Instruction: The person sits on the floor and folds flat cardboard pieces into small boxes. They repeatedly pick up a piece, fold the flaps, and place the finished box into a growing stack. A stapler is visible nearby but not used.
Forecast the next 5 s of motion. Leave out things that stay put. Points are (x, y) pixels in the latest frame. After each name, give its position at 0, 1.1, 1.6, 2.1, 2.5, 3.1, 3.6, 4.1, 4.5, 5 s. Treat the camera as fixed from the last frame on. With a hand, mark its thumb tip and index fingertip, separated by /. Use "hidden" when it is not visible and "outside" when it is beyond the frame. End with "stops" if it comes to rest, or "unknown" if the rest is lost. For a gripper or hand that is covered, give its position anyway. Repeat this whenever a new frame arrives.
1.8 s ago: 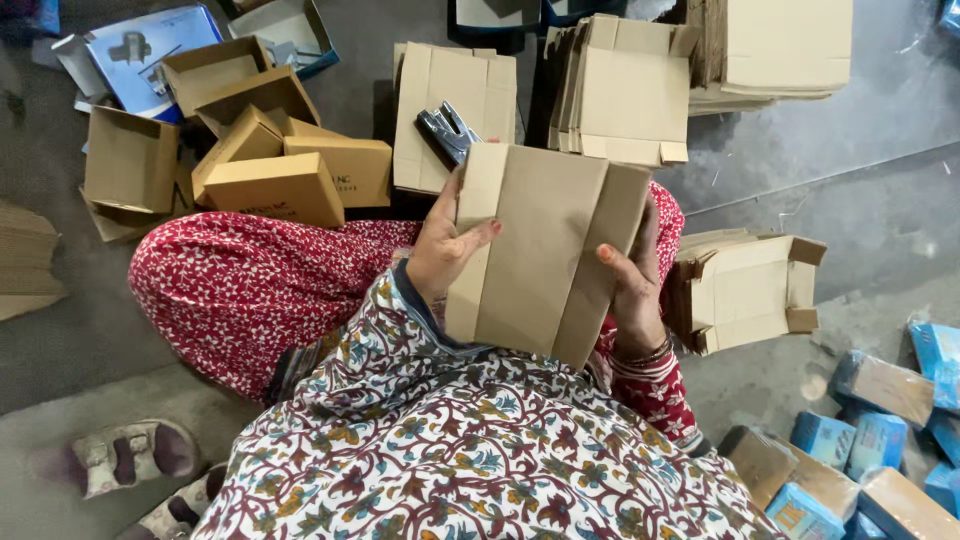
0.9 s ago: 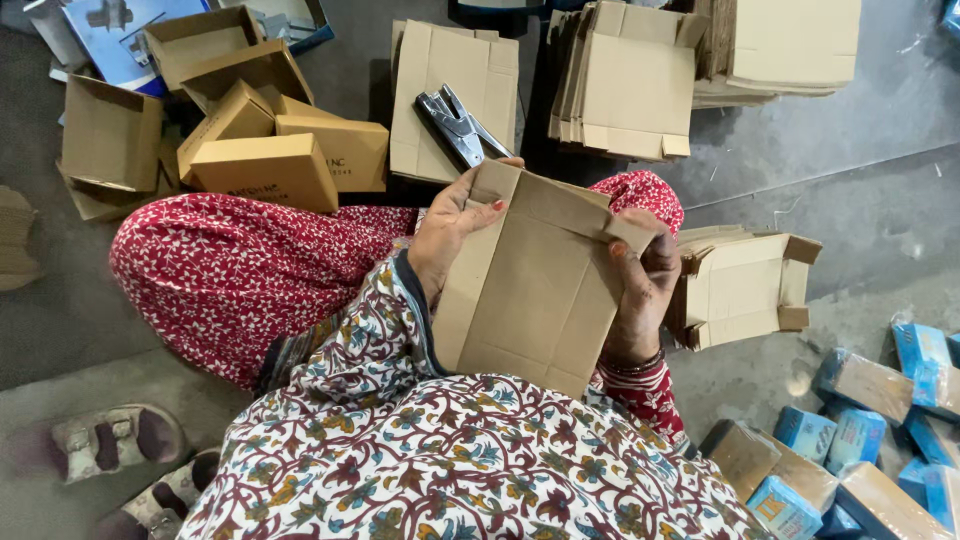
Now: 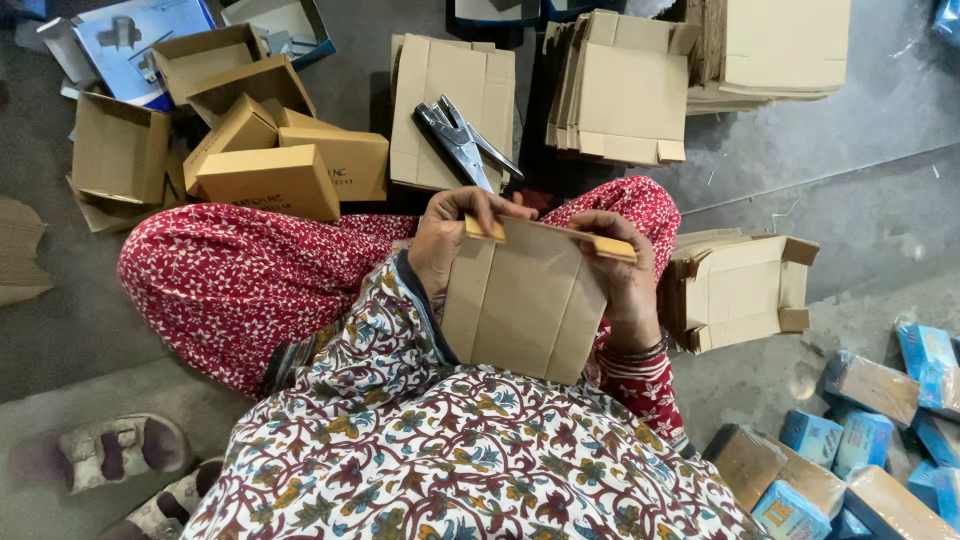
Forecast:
brown cardboard box blank: (528, 294) (542, 279) (541, 272) (530, 278) (534, 254) (757, 296) (737, 290) (803, 288) stops
brown cardboard box blank: (785, 31) (785, 31) (785, 31) (785, 31) (785, 31) (785, 31) (785, 31) (785, 31) (803, 43) (623, 90)
left hand: (501, 220)/(492, 222) (514, 226)/(518, 214) (509, 218)/(495, 214) (507, 228)/(538, 216) (522, 206)/(525, 161) (571, 206)/(577, 185) (560, 219)/(569, 202) (582, 213)/(589, 203) (578, 196)/(581, 185) (546, 150)/(553, 138)
right hand: (600, 239)/(593, 213) (626, 253)/(633, 216) (619, 215)/(624, 218) (595, 249)/(577, 236) (618, 246)/(641, 192) (798, 322)/(839, 314) (795, 317)/(816, 308) (814, 81)/(791, 97) (842, 45)/(822, 65) (695, 163)/(698, 145)

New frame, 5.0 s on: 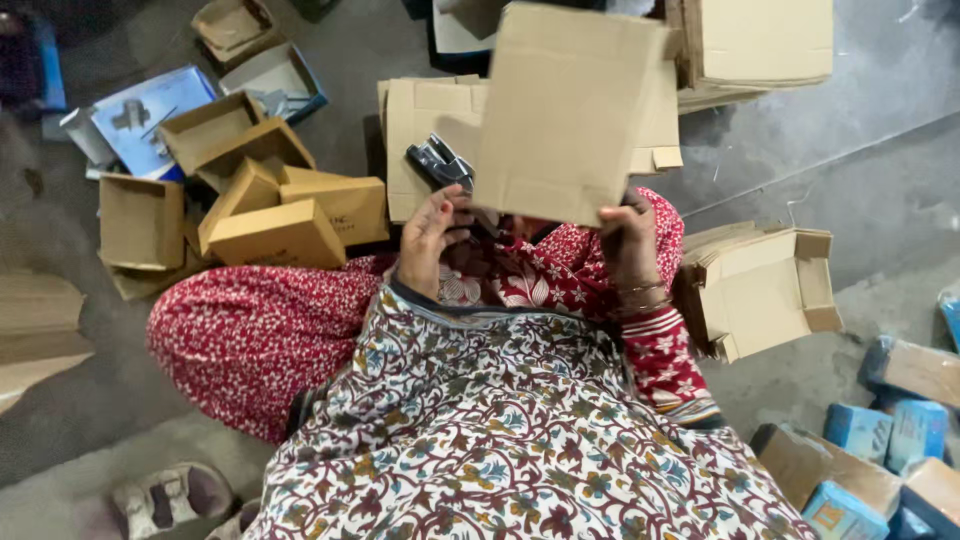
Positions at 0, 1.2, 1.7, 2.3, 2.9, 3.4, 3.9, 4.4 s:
brown cardboard box blank: (567, 114) (503, 119) (592, 153) (534, 270) (518, 430) (529, 428) (536, 377) (526, 333)
left hand: (448, 212)/(457, 197) (464, 204)/(428, 173) (514, 280)/(506, 226) (394, 448)/(382, 355) outside outside outside (407, 387)/(373, 383)
right hand: (603, 208)/(605, 189) (567, 181)/(587, 128) (641, 223)/(668, 178) (573, 436)/(610, 345) outside outside outside (637, 427)/(642, 398)

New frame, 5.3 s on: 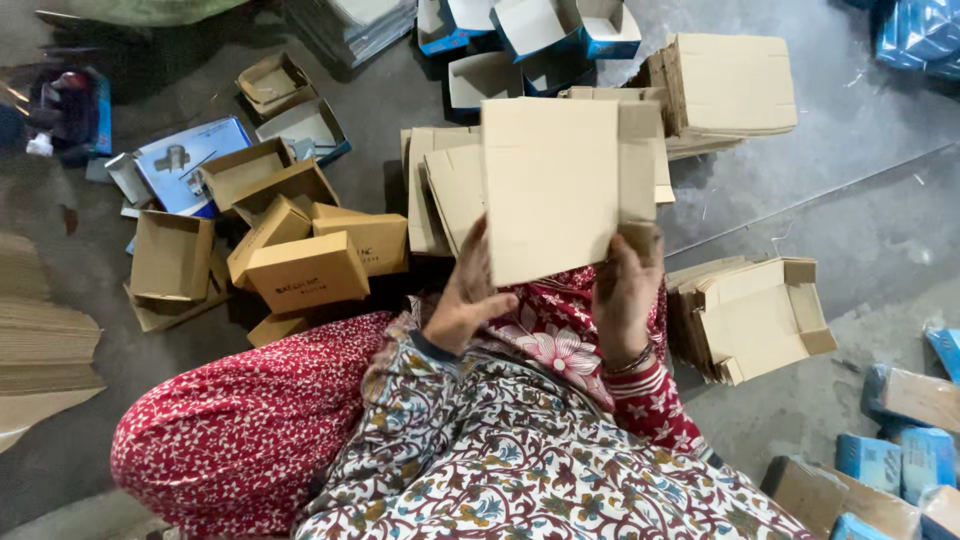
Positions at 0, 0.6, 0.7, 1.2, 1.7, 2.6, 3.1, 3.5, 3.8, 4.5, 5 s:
brown cardboard box blank: (567, 189) (544, 271) (549, 285) (536, 301) (529, 316) (543, 326) (529, 321) (549, 301) (770, 311) (766, 324) (795, 295)
brown cardboard box blank: (458, 195) (458, 195) (458, 195) (458, 195) (458, 195) (458, 195) (458, 195) (458, 195) (458, 195) (458, 195) (500, 185)
left hand: (511, 287)/(485, 211) (461, 223)/(464, 201) (476, 222)/(479, 203) (481, 216)/(467, 180) (476, 206)/(471, 187) (490, 253)/(494, 243) (507, 255)/(537, 242) (533, 245)/(541, 207) (523, 252)/(529, 223) (452, 265)/(459, 246) (467, 222)/(439, 189)
right hand: (617, 241)/(632, 220) (622, 223)/(616, 190) (607, 222)/(612, 182) (599, 217)/(599, 199) (584, 227)/(581, 204) (586, 251)/(560, 224) (580, 252)/(565, 217) (657, 290)/(688, 242) (842, 365)/(904, 348) (810, 372)/(875, 362) (560, 212)/(577, 162)

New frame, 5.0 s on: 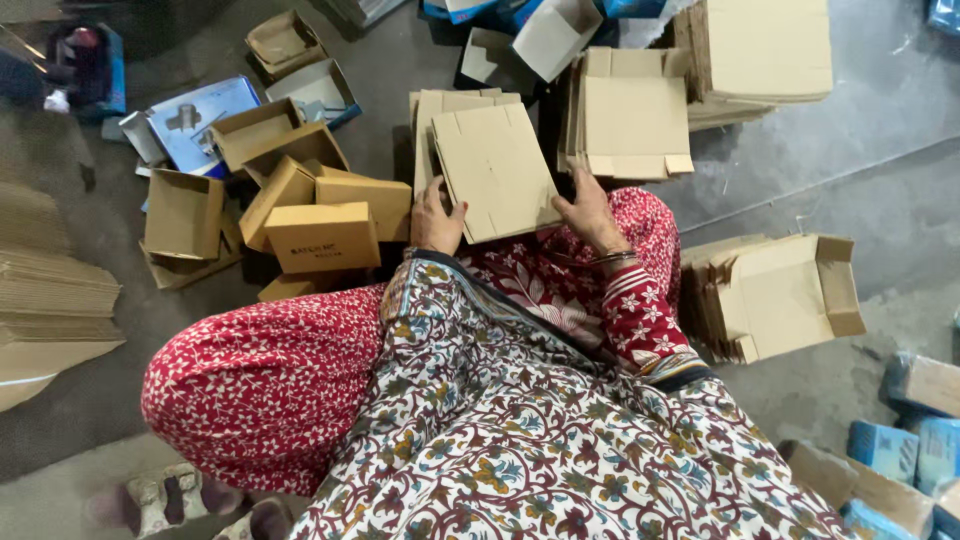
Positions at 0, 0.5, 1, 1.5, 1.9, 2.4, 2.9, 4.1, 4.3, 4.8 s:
brown cardboard box blank: (497, 170) (494, 108) (490, 149) (503, 142) (558, 139) (579, 173) (566, 239) (556, 129) (553, 176) (579, 235)
left hand: (465, 202)/(440, 171) (446, 145)/(425, 109) (462, 168)/(431, 145) (466, 154)/(452, 136) (531, 200)/(521, 147) (536, 202)/(534, 172) (526, 188)/(526, 177) (491, 160)/(483, 146) (491, 172)/(485, 159) (533, 178)/(524, 149)
right hand: (552, 196)/(570, 149) (530, 136)/(542, 94) (518, 158)/(544, 125) (544, 139)/(549, 116) (578, 148)/(584, 123) (615, 200)/(630, 162) (636, 213)/(643, 191) (566, 239)/(572, 219) (644, 190)/(622, 176) (650, 197)/(650, 201)

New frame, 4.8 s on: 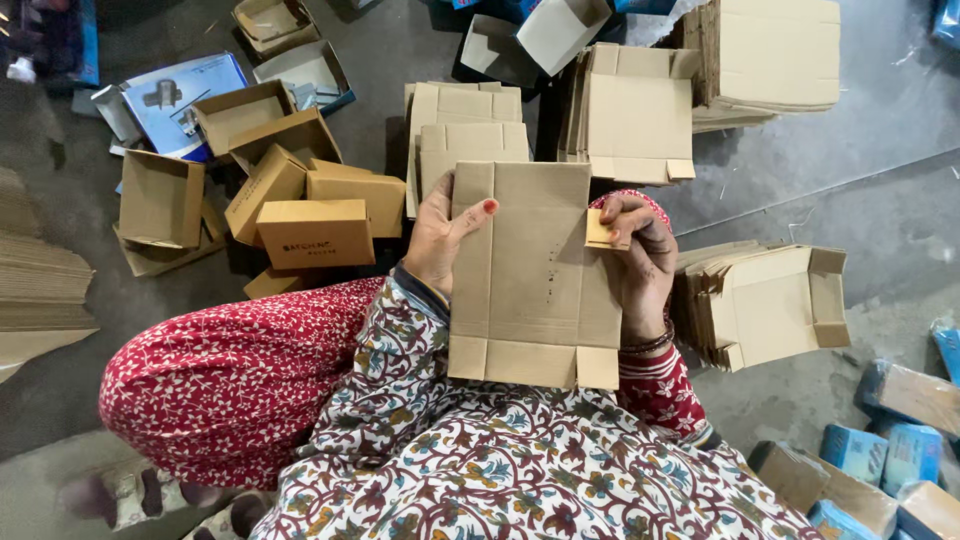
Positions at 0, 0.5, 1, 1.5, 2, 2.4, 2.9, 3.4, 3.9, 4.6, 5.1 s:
brown cardboard box blank: (535, 274) (543, 298) (557, 284) (673, 271) (761, 311) (762, 304) (804, 287) stops
brown cardboard box blank: (471, 147) (471, 147) (471, 147) (471, 147) (471, 147) (471, 147) (475, 166) (505, 147) (546, 128) (547, 244) (563, 248)
left hand: (490, 205)/(482, 170) (501, 228)/(494, 229) (501, 235)/(542, 170) (543, 211)/(536, 148) (507, 220)/(512, 186) (444, 202)/(445, 177) (436, 188)/(422, 156) (459, 166)/(428, 119) (493, 154)/(476, 109) (505, 171)/(501, 147) (505, 184)/(503, 147)
right hand: (618, 235)/(618, 239) (605, 222)/(612, 215) (601, 263)/(609, 223) (744, 290)/(801, 255) (793, 324)/(837, 342) (779, 316)/(806, 334) (645, 197)/(673, 159) (541, 154)/(550, 123) (585, 176)/(603, 135) (629, 195)/(627, 184) (637, 176)/(637, 145)

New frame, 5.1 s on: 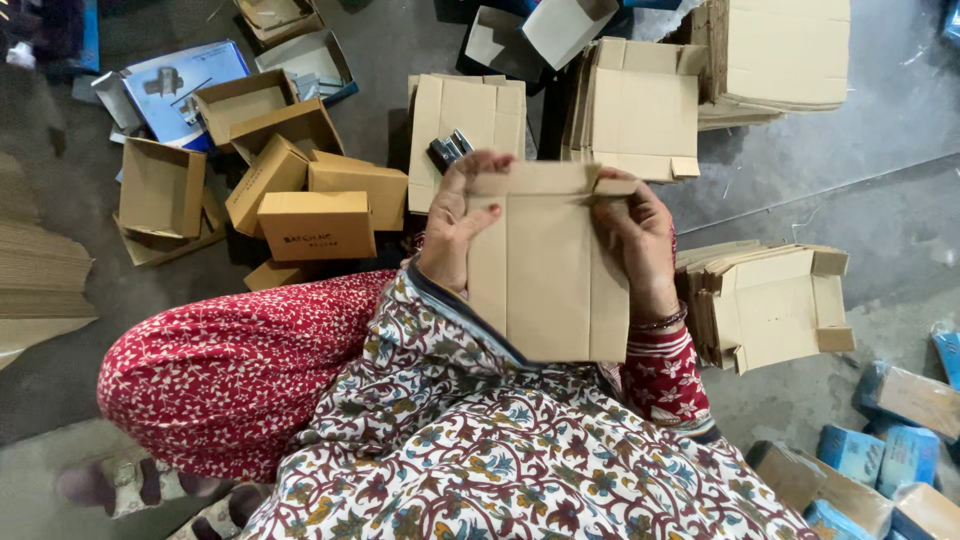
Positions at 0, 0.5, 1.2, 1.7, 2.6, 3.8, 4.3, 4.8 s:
brown cardboard box blank: (547, 262) (541, 155) (554, 272) (542, 279) (773, 286) stops
bunch of flat cardboard blanks: (786, 50) (786, 50) (786, 50) hidden hidden outside outside (454, 134)
left hand: (491, 207)/(490, 173) (477, 175)/(470, 158) (520, 218)/(512, 185) (514, 217)/(517, 189) (491, 203)/(497, 182) (477, 145)/(484, 134) (416, 151)/(415, 133) (425, 175)/(409, 149)
right hand: (615, 202)/(615, 174) (545, 268)/(556, 239) (628, 224)/(632, 219) (611, 243)/(627, 201) (802, 339)/(881, 349) (736, 24)/outside (737, 21)/outside (511, 230)/(493, 193)

